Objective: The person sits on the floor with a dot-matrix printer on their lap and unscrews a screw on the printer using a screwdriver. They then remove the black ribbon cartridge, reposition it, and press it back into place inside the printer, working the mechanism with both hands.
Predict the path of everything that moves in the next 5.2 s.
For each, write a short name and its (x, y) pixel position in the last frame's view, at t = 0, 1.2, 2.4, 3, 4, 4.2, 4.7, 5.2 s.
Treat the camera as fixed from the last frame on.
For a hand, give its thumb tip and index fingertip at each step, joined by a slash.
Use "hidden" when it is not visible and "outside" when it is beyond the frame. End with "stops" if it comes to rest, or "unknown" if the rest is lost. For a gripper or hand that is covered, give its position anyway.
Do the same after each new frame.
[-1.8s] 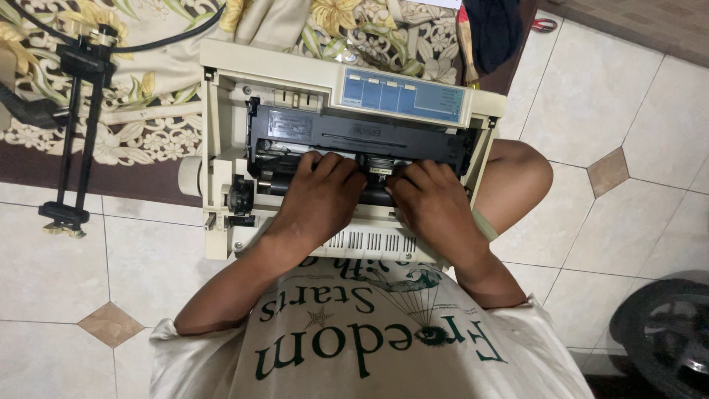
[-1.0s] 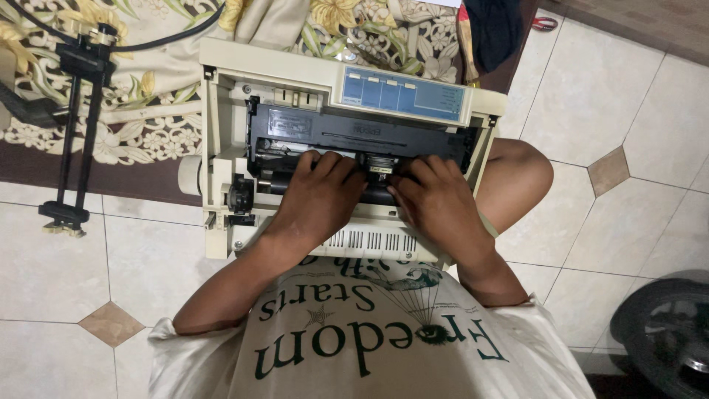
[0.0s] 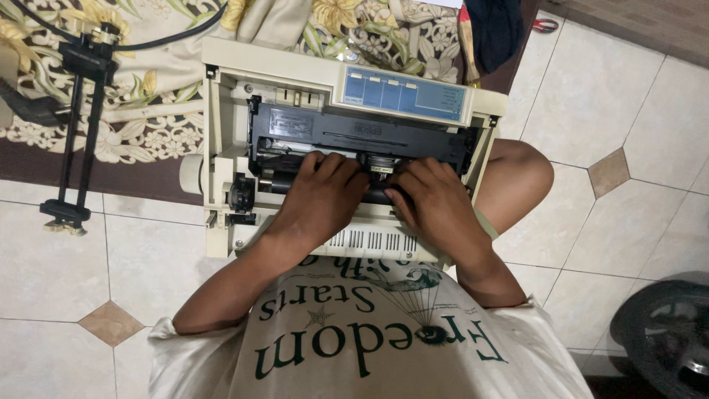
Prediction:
left hand: (356, 192)/(359, 186) (351, 188)/(357, 183) (353, 186)/(355, 178) (327, 187)/(342, 175) (330, 181)/(340, 176) (331, 188)/(341, 180) (330, 192)/(339, 184) (332, 190)/(346, 178)
right hand: (388, 194)/(394, 182) (391, 190)/(395, 185) (395, 195)/(393, 185) (410, 194)/(409, 185) stops

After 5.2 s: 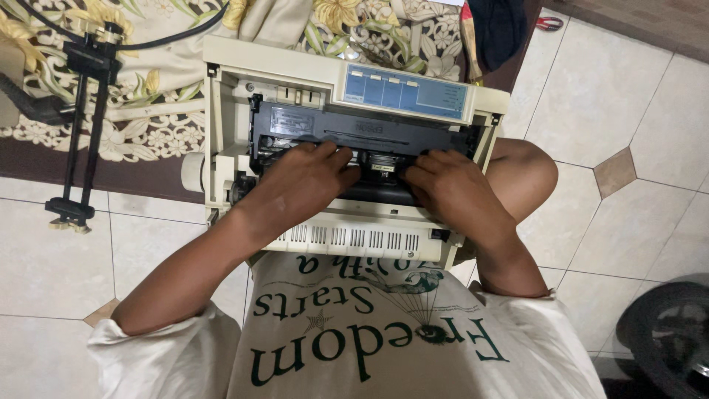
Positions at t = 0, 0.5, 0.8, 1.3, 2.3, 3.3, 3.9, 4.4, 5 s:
left hand: (332, 186)/(347, 174) (334, 185)/(344, 177) (333, 186)/(345, 178) (333, 187)/(343, 178) (344, 189)/(355, 181) (345, 192)/(354, 187) (350, 197)/(362, 187) (351, 195)/(356, 188) (352, 194)/(356, 187)
right hand: (415, 192)/(408, 181) (414, 195)/(407, 182) (413, 195)/(405, 183) (412, 189)/(406, 181) (410, 193)/(401, 180) (395, 196)/(395, 183) (390, 199)/(388, 183) (389, 198)/(388, 183) (390, 199)/(394, 187)

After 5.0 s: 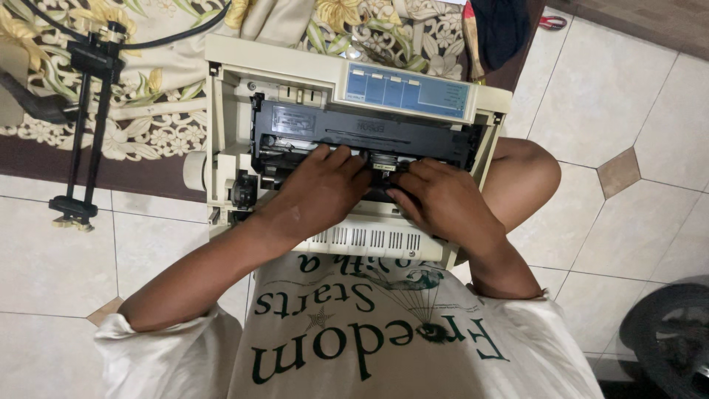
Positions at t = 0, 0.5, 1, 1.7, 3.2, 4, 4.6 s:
left hand: (355, 191)/(359, 185) (359, 193)/(358, 188) (353, 189)/(361, 182) (358, 191)/(367, 183) (366, 186)/(369, 175) (373, 195)/(378, 179) (374, 193)/(376, 176)
right hand: (393, 196)/(397, 185) (392, 195)/(399, 186) (396, 191)/(398, 181) (399, 196)/(395, 182) (470, 169)/(459, 146) (472, 171)/(460, 150) (460, 152)/(467, 148)

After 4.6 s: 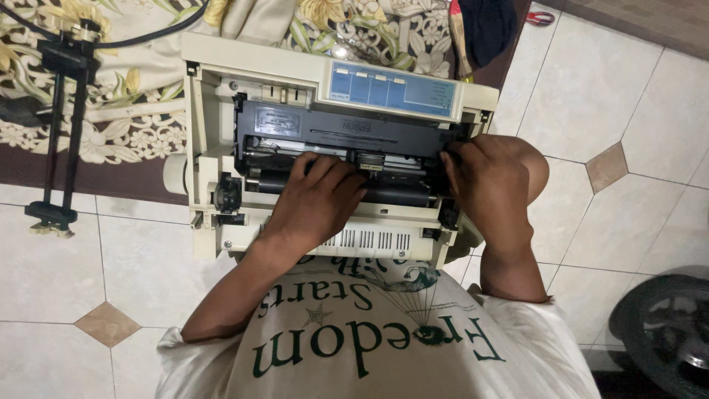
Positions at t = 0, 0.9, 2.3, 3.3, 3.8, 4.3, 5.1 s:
beige dot-matrix printer: (335, 153) (335, 153) (335, 153) (335, 153) (334, 162) (334, 162) (320, 185)
left hand: (360, 196)/(361, 179) (343, 191)/(349, 182) (344, 189)/(344, 190) (279, 196)/(275, 182) (202, 256)/(192, 216) (192, 247)/(196, 218) (90, 92)/(120, 80)
right hand: (446, 155)/(453, 150) (392, 196)/(391, 184) (385, 201)/(383, 187) (416, 173)/(423, 161) (491, 114)/(475, 80) (480, 114)/(473, 84) (481, 261)/(478, 229)

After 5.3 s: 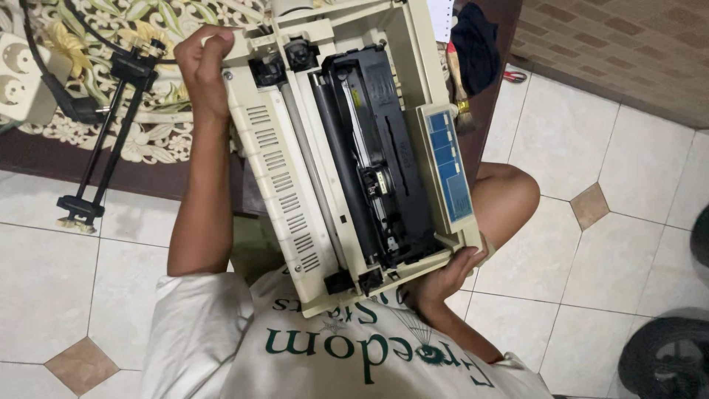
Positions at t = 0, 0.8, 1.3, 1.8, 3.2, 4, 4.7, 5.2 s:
beige dot-matrix printer: (352, 161) (348, 144) (348, 144) (348, 144) (342, 156) (320, 164) (309, 155) (301, 152)
black power cord: (111, 45) (111, 45) (111, 45) (111, 45) (190, 154) (192, 190) (174, 192) (191, 185)
left hand: (227, 17)/(239, 26) (241, 92)/(215, 60) (160, 159)/(153, 146) outside (237, 231)/(221, 211) (256, 259)/(251, 256) (245, 245)/(246, 248) (245, 244)/(245, 233)
right hand: (477, 250)/(474, 227) (473, 194)/(474, 180) (348, 116)/(352, 94) outside (307, 316)/(293, 287) (277, 290)/(272, 282) (273, 271)/(267, 266) (269, 264)/(264, 259)

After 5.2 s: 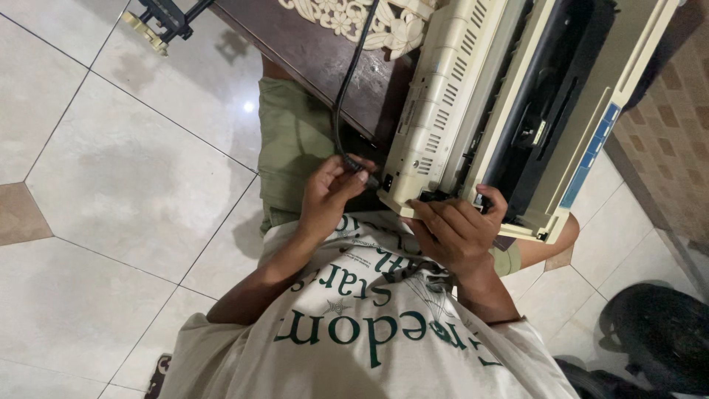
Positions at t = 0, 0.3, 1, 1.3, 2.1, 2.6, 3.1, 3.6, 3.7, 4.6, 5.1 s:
beige dot-matrix printer: (512, 102) (517, 106) (515, 119) (505, 119) (510, 112) (486, 114) (470, 115) (450, 112) (451, 110) (414, 159) (388, 136)
black power cord: (348, 75) (366, 83) (353, 86) (348, 88) (335, 73) (321, 75) (310, 47) (313, 20) stops
left hand: (363, 173)/(364, 161) (376, 188)/(378, 166) (379, 199)/(371, 180) (376, 196)/(367, 181) (358, 180)/(355, 168) (342, 183)/(345, 184) (320, 189)/(301, 161) (337, 222)/(334, 187) (342, 214)/(340, 192) (272, 63)/(302, 41) (322, 21)/outside
right hand: (406, 209)/(414, 202) (417, 217)/(426, 210) (422, 232)/(434, 225) (410, 224)/(418, 216) (408, 246)/(424, 234) (544, 199)/(569, 156) (526, 187)/(556, 142) (620, 15)/outside (613, 2)/outside (514, 265)/(510, 254) (438, 256)/(440, 250)

